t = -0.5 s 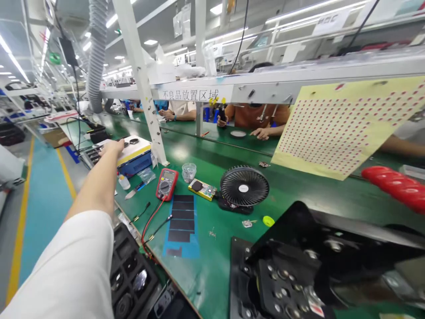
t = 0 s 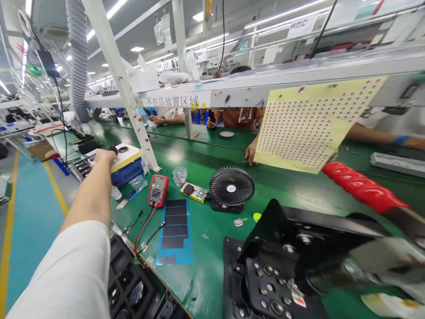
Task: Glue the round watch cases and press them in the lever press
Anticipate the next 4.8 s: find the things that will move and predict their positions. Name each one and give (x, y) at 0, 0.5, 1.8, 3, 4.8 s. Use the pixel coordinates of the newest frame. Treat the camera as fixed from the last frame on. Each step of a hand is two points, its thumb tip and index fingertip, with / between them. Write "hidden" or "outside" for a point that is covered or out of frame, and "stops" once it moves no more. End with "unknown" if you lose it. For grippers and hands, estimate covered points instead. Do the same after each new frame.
round black watch case: (116, 167) (123, 192) outside outside outside
clear glue bottle with blue needle tip: (386, 305) (386, 305) outside hidden outside

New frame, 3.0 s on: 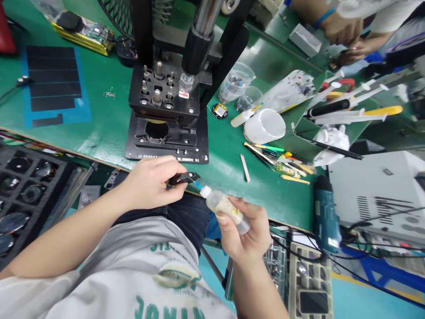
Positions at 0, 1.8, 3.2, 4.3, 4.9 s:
round black watch case: (183, 179) (183, 178) (185, 178) (160, 129) (158, 128)
clear glue bottle with blue needle tip: (226, 210) (238, 133) stops
flat white stick tool: (245, 167) (245, 167) (217, 176) (179, 126) (180, 127)
left hand: (182, 178)/(184, 177) (184, 182)/(189, 176) (185, 182)/(190, 174) (157, 143)/(160, 135) (162, 146)/(159, 118)
right hand: (216, 212)/(228, 198) (246, 177)/(249, 163) (211, 178)/(212, 175) (181, 128)/(178, 130) (179, 125)/(173, 124)

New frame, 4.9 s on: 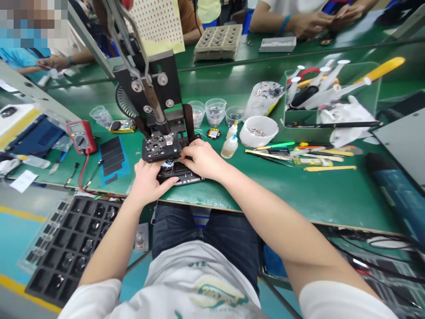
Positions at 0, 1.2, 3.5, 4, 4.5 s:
right hand: (182, 158)/(178, 159) (203, 145)/(203, 149) unknown

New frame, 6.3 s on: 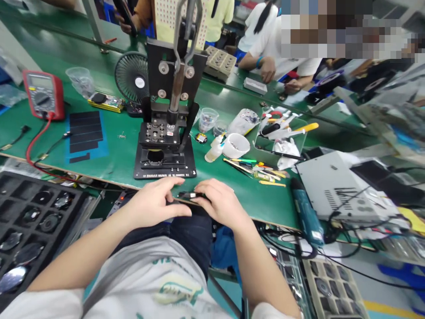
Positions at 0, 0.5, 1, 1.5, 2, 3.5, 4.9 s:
round black watch case: (188, 195) (182, 188) (182, 187) (181, 187) (181, 187) (183, 189) (187, 189)
clear glue bottle with blue needle tip: (214, 152) (223, 154) (223, 204) (212, 201) (210, 202) (232, 164) (221, 156)
left hand: (188, 202)/(186, 186) (183, 189)/(187, 188) (184, 189)/(185, 186) (183, 189)/(186, 187) (182, 189)/(185, 187) (185, 190)/(187, 186) (187, 191)/(188, 184)
right hand: (191, 198)/(191, 194) (206, 157)/(215, 154) (215, 210)/(225, 196) (204, 204)/(212, 195) (202, 205)/(209, 195) (216, 170)/(230, 161) (203, 191)/(202, 188)

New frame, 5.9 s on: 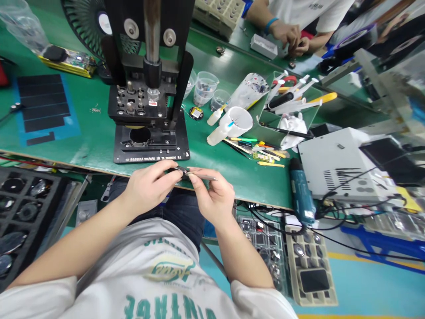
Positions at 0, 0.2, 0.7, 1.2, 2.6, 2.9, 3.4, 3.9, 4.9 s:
round black watch case: (178, 172) (179, 173) (179, 173) (178, 176) (178, 175) (176, 175) (183, 189) (180, 190) outside
flat white stick tool: (204, 177) (204, 178) (203, 180) (220, 158) (222, 163) (222, 163) (222, 163) (222, 163) hidden
left hand: (175, 177)/(180, 173) (174, 178)/(179, 173) (177, 179)/(179, 174) (174, 177)/(177, 176) (169, 177)/(172, 181) (171, 179)/(173, 178) (180, 199)/(176, 174) (182, 202)/(180, 183) outside
right hand: (191, 175)/(190, 173) (192, 177)/(190, 176) (189, 178)/(188, 179) (208, 168)/(208, 161) (186, 176)/(179, 167) (184, 179)/(176, 170) (191, 204)/(180, 164) (194, 186)/(180, 171) (129, 216)/(134, 208)

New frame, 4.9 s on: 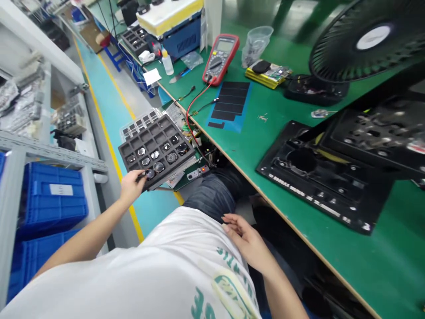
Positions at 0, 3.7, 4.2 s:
left hand: (147, 176)/(147, 174) (180, 5)/(167, 9) outside

